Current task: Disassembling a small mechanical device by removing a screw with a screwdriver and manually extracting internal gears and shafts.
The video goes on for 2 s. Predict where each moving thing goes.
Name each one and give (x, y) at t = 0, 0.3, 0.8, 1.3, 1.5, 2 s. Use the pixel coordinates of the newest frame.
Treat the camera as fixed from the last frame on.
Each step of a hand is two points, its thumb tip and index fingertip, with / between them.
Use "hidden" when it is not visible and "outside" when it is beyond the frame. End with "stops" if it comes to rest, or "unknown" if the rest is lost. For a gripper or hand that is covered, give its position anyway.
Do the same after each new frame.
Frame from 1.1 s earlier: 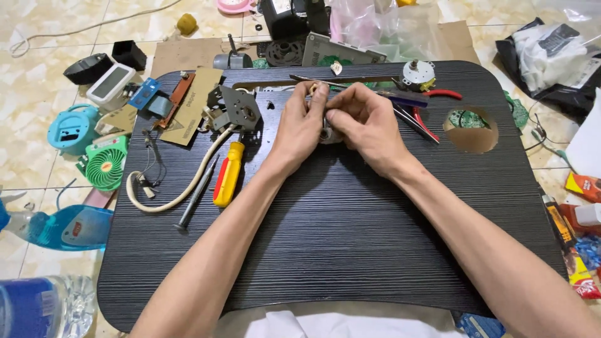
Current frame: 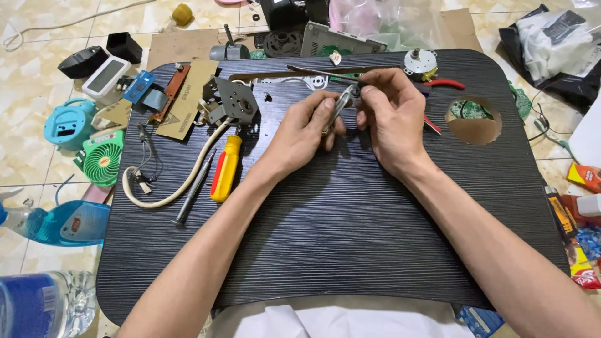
small black gear: (362, 86) (361, 85) (350, 96) (345, 100) stops
left hand: (327, 101)/(346, 99) (323, 96)/(343, 93) (343, 117)/(347, 99) stops
right hand: (362, 87)/(364, 78) (363, 88)/(362, 77) (355, 95)/(358, 87) (347, 105)/(349, 93) (349, 99)/(353, 89) (351, 101)/(353, 92)

